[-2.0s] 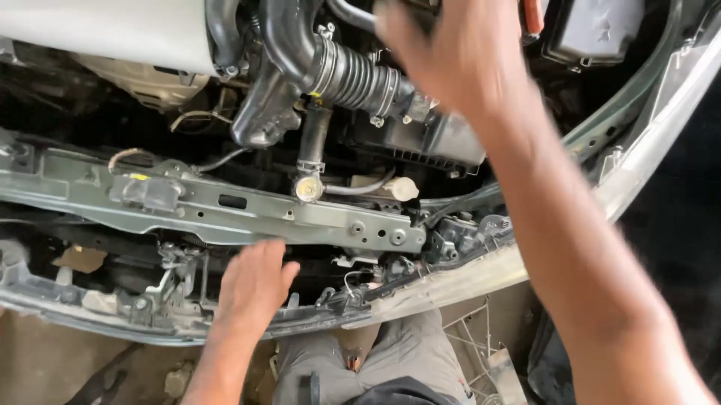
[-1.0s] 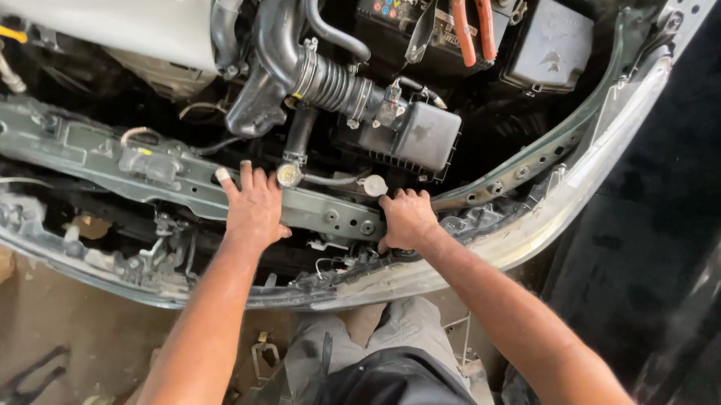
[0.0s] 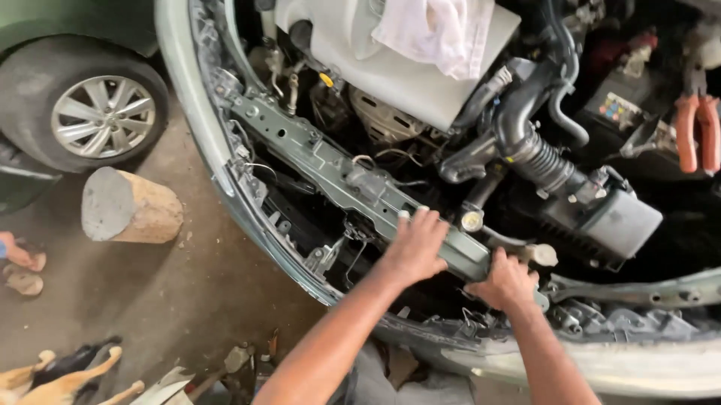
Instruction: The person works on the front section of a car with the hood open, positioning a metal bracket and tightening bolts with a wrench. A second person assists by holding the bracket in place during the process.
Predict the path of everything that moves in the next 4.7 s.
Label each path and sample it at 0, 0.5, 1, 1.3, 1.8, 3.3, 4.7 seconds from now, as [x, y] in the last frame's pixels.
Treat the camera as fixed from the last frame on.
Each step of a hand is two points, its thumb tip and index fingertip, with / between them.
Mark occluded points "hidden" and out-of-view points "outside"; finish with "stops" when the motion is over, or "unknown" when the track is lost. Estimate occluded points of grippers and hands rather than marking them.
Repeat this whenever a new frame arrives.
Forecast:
long gray-green metal bracket: [366, 198] [377, 211] [379, 204] [378, 201] [366, 195] [387, 190] [389, 186]
left hand: [437, 261]/[438, 225] [281, 177]/[289, 118] [290, 177]/[301, 119] [290, 174]/[300, 118] [290, 164]/[300, 114] [254, 131]/[261, 101] [258, 136]/[260, 105]
right hand: [469, 296]/[500, 257] [494, 296]/[527, 255] [504, 297]/[537, 258] [504, 295]/[537, 259] [447, 270]/[484, 243] [257, 136]/[291, 120] [273, 152]/[275, 116]

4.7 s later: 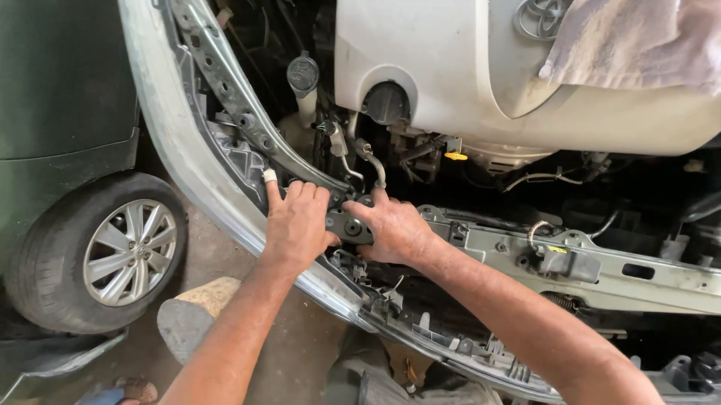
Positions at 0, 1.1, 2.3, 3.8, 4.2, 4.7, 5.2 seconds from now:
long gray-green metal bracket: [569, 276] [563, 262] [508, 271] [511, 262] [521, 268] [512, 254] [500, 248]
left hand: [337, 238]/[322, 200] [346, 245]/[329, 206] [345, 255]/[345, 207] [399, 265]/[409, 205] [395, 268]/[406, 193] [397, 258]/[401, 189] [402, 250]/[400, 184]
right hand: [365, 252]/[346, 204] [367, 259]/[361, 200] [684, 250]/[716, 247] [688, 255]/[695, 252] [695, 278]/[710, 276] [418, 270]/[435, 222] [402, 254]/[409, 201]

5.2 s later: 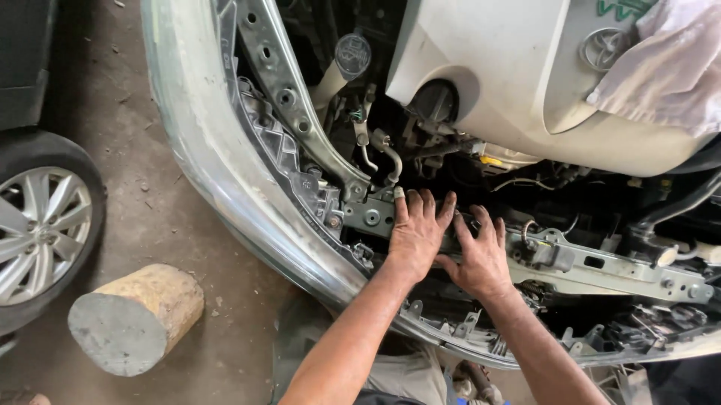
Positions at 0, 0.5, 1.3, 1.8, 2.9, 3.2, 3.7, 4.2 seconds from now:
long gray-green metal bracket: [549, 267] [543, 269] [554, 276] [601, 261] [574, 278] [579, 266] [543, 249] [523, 246]
left hand: [439, 257]/[453, 193] [438, 262]/[456, 195] [392, 225]/[420, 170] [402, 212]/[415, 164] [393, 208]/[431, 164] [399, 212]/[434, 165] [420, 192]/[430, 164] [439, 196]/[421, 179]
right hand: [439, 261]/[458, 212] [436, 264]/[461, 219] [482, 264]/[526, 241] [571, 224]/[626, 263] [512, 216]/[534, 281] [498, 190]/[533, 263] [494, 197]/[529, 262] [490, 198]/[528, 261]

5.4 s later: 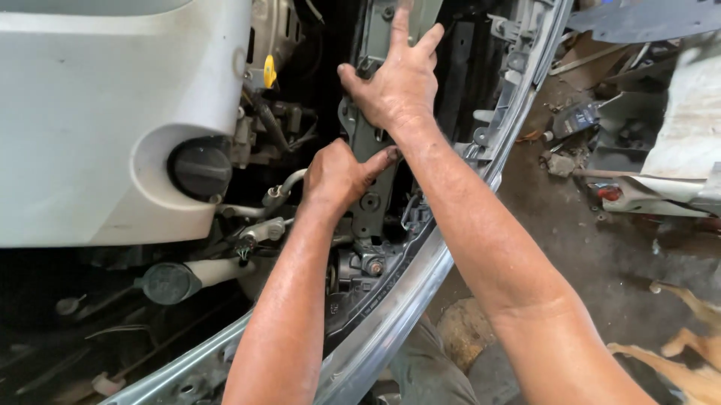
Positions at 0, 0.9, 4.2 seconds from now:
long gray-green metal bracket: [397, 17] outside hidden
left hand: [402, 152]/[351, 160] [406, 160]/[333, 139] unknown

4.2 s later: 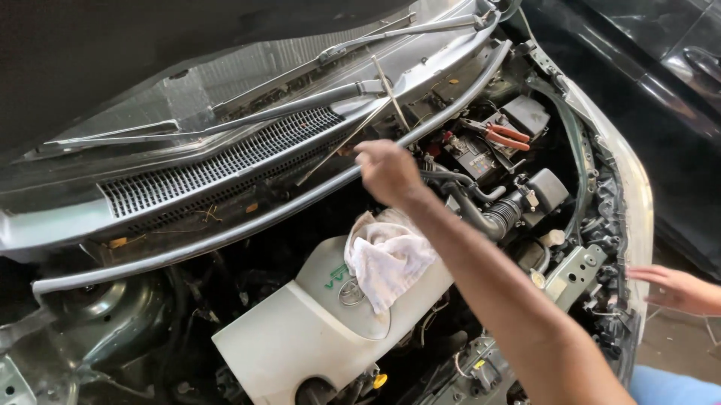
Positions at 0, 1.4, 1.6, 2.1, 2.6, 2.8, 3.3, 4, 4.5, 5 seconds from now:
long gray-green metal bracket: hidden [517, 380] [502, 368] [503, 404] [482, 387] [480, 380] [465, 388] [464, 401] [460, 397] [464, 387]
right hand: [362, 156]/[360, 147] [412, 156]/[412, 148] [394, 272]/[392, 261] outside outside outside outside outside outside outside

